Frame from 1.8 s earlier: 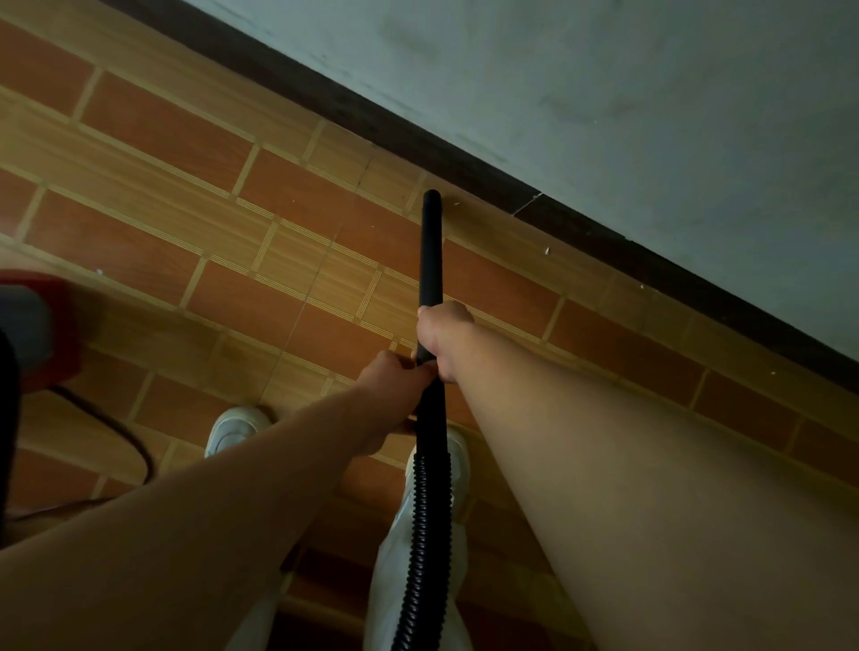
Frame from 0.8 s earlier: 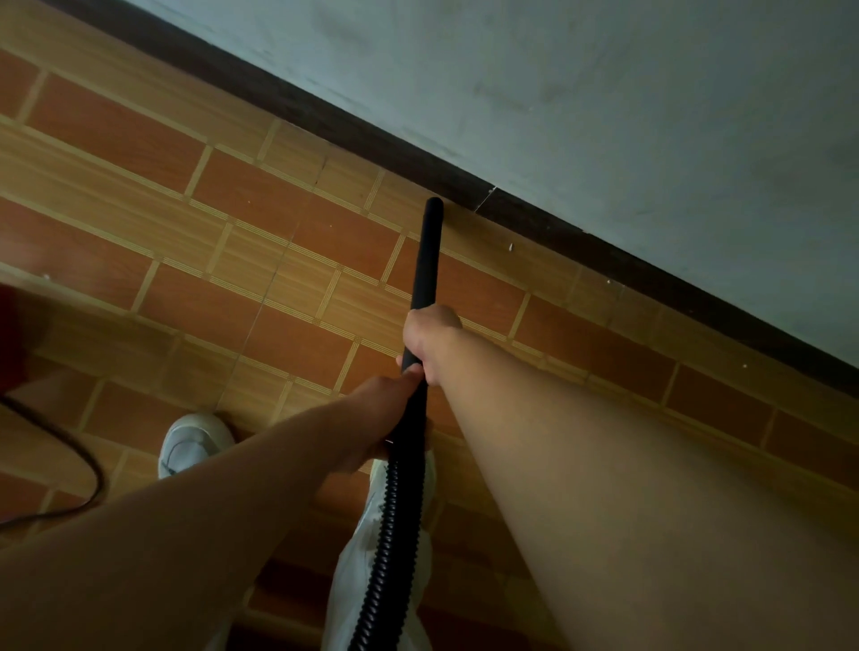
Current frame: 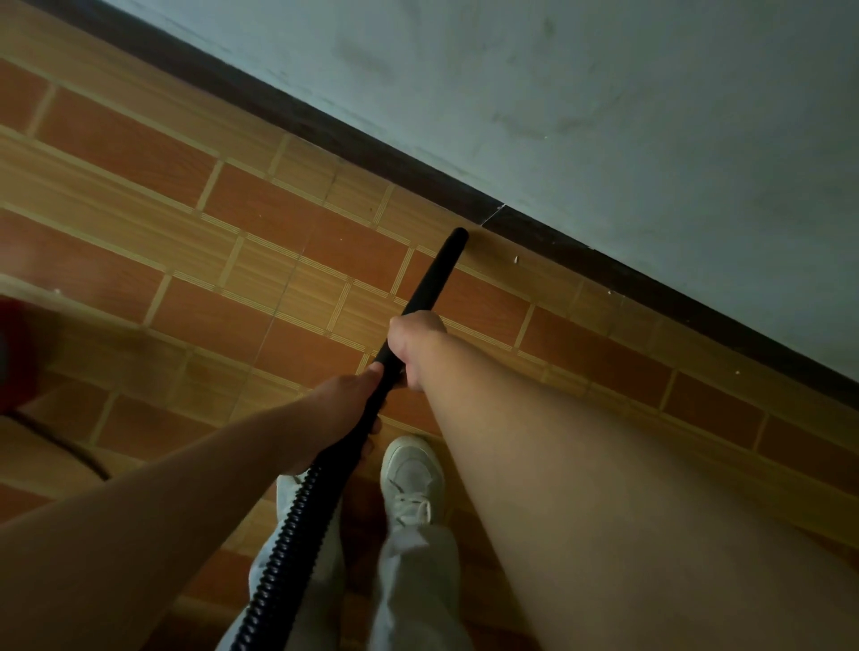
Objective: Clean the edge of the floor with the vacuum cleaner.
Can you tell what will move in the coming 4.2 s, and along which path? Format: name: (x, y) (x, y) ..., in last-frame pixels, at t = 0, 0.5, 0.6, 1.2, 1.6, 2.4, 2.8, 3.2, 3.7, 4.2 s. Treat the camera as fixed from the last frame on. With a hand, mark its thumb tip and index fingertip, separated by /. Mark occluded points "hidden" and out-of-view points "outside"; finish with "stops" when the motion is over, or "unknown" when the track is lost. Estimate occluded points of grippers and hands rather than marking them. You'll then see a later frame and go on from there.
black vacuum hose with nozzle: (391, 360) (393, 368) (395, 368) (436, 389) (463, 389) (503, 406) (541, 409) (563, 422) (562, 433) (591, 448)
left hand: (381, 365)/(386, 414) (383, 377)/(382, 428) (388, 376)/(388, 426) (426, 403)/(427, 449) (460, 403)/(456, 443) (506, 434)/(499, 459) (550, 437)/(537, 459) (569, 454)/(554, 476) (572, 467)/(554, 487) (594, 483)/(579, 500)
right hand: (399, 332)/(403, 331) (397, 344)/(400, 344) (401, 344)/(404, 344) (442, 366)/(443, 369) (467, 365)/(465, 367) (502, 372)/(509, 371) (540, 384)/(543, 383) (562, 401)/(562, 399) (561, 411)/(560, 412) (585, 428)/(584, 427)

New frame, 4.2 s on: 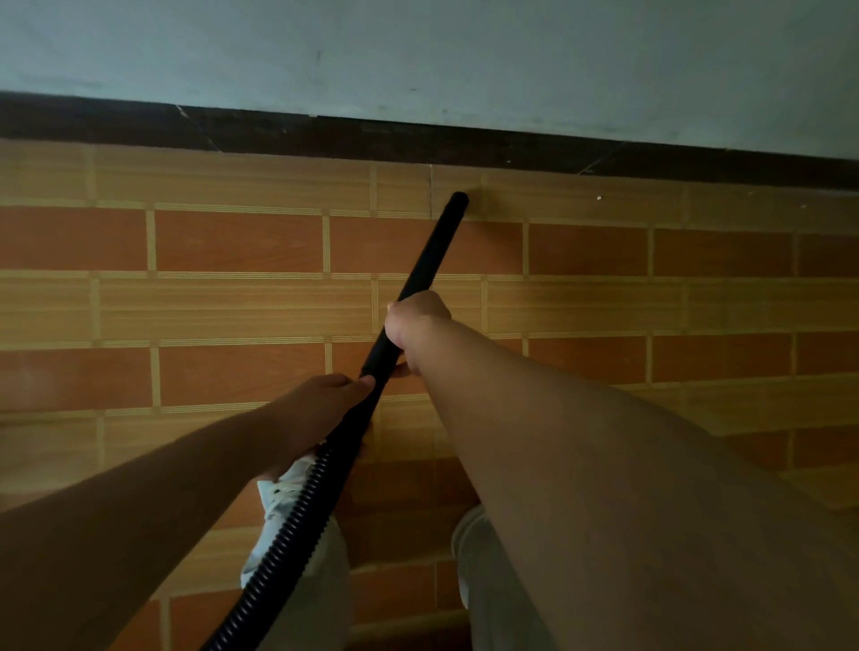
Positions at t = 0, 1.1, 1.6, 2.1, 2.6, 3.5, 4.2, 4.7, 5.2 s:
black vacuum hose with nozzle: (389, 342) (468, 333) (476, 314) (545, 335) (549, 334) (518, 320) (588, 322) (639, 313) (676, 319)
left hand: (374, 379)/(375, 406) (462, 375)/(457, 388) (469, 362)/(467, 376) (540, 374)/(533, 387) (550, 370)/(542, 383) (520, 361)/(507, 341) (592, 348)/(583, 303) (637, 344)/(629, 302) (683, 349)/(666, 309)
right hand: (390, 323)/(401, 323) (464, 303)/(471, 313) (475, 292)/(480, 297) (541, 311)/(543, 322) (546, 307)/(549, 314) (514, 287)/(521, 304) (589, 289)/(595, 300) (648, 296)/(675, 275) (680, 311)/(702, 281)

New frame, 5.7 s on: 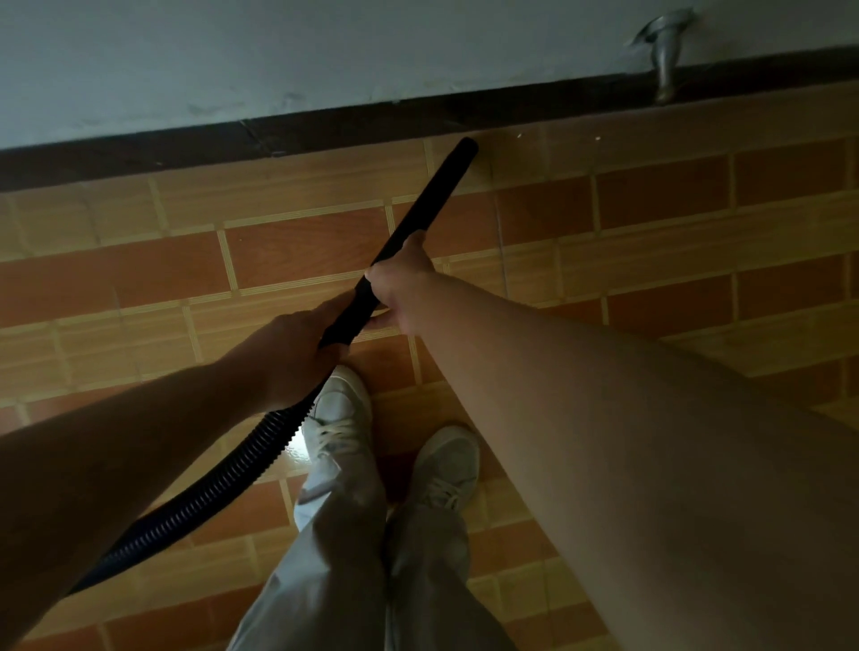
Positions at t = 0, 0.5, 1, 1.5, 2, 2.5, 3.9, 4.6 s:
black vacuum hose with nozzle: (364, 298) (359, 314) (381, 299) (430, 284) (381, 323) (328, 343) (508, 286) (513, 278)
left hand: (345, 337)/(357, 276) (338, 353)/(352, 288) (362, 341)/(375, 280) (411, 323)/(422, 266) (368, 368)/(369, 309) (316, 393)/(314, 333) (494, 322)/(504, 267) (500, 324)/(503, 254)
right hand: (374, 284)/(423, 233) (369, 297)/(422, 249) (390, 290)/(441, 238) (441, 276)/(480, 222) (388, 306)/(432, 247) (335, 331)/(373, 264) (518, 276)/(553, 227) (525, 263)/(561, 212)

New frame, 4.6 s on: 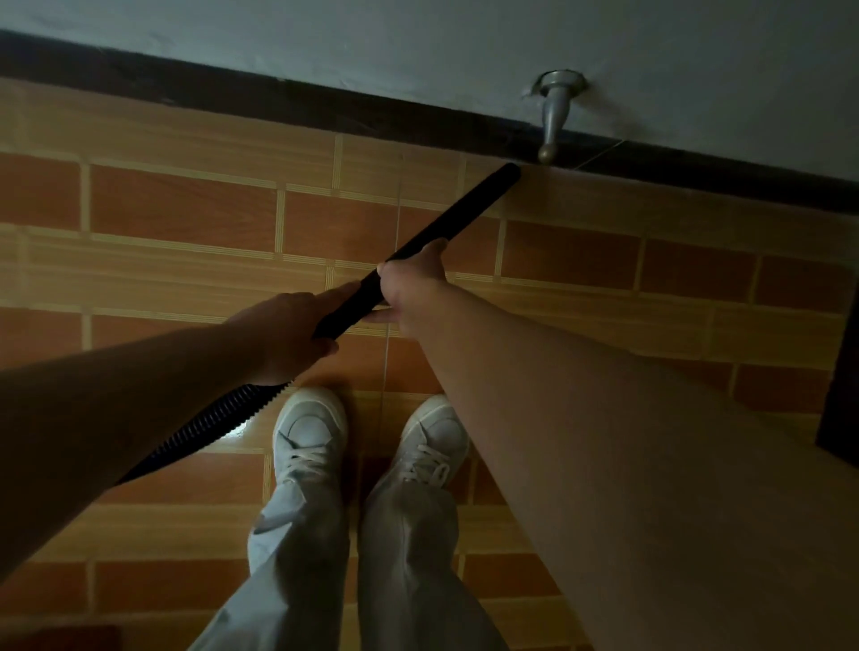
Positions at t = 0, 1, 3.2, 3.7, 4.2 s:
black vacuum hose with nozzle: (368, 295) (297, 319) (611, 309) (547, 324) (524, 341)
left hand: (336, 338)/(360, 267) (278, 381)/(284, 297) (598, 355)/(619, 290) unknown
right hand: (383, 283)/(443, 242) (313, 301)/(366, 247) (619, 302)/(661, 271) (567, 313)/(607, 272) (531, 321)/(577, 274)

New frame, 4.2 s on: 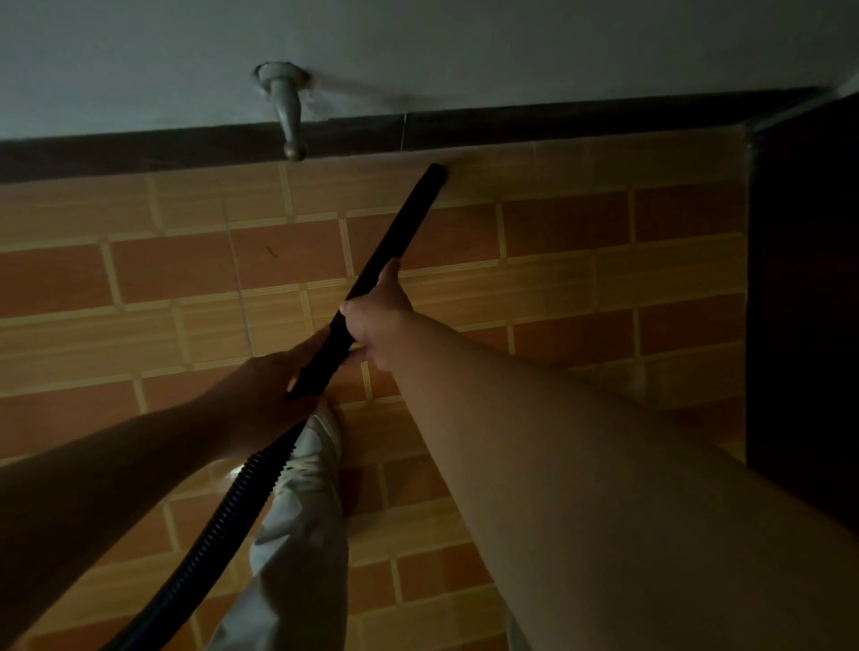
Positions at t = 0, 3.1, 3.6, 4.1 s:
black vacuum hose with nozzle: (336, 342) (634, 254) (595, 298) (554, 327)
right hand: (344, 319)/(396, 259) (663, 228)/(679, 213) (615, 279)/(646, 232) (560, 308)/(579, 250)

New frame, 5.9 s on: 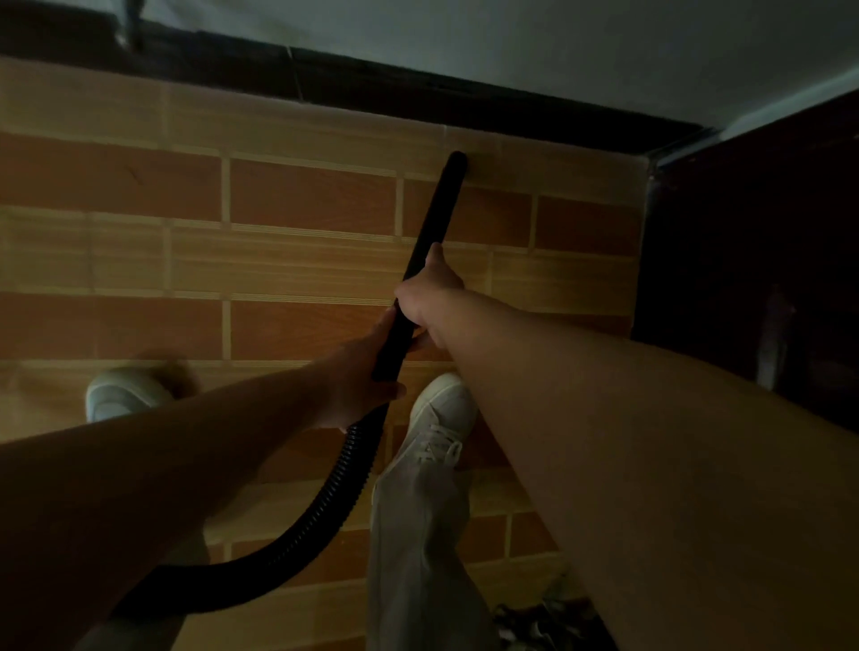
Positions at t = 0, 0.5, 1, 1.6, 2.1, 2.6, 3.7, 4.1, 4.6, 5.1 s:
black vacuum hose with nozzle: (400, 330) (463, 304) (507, 263) (480, 279) (383, 313) (290, 309) (92, 229) outside outside outside
left hand: (402, 391)/(403, 297) (454, 349)/(471, 275) (490, 290)/(515, 234) (463, 324)/(478, 255) (391, 366)/(382, 291) (282, 336)/(267, 279) (42, 254)/(33, 211) outside outside outside
right hand: (407, 298)/(439, 243) (477, 283)/(519, 244) (523, 248)/(566, 222) (495, 264)/(536, 228) (383, 282)/(407, 222) (283, 280)/(291, 216) (33, 210)/(75, 192) outside outside outside

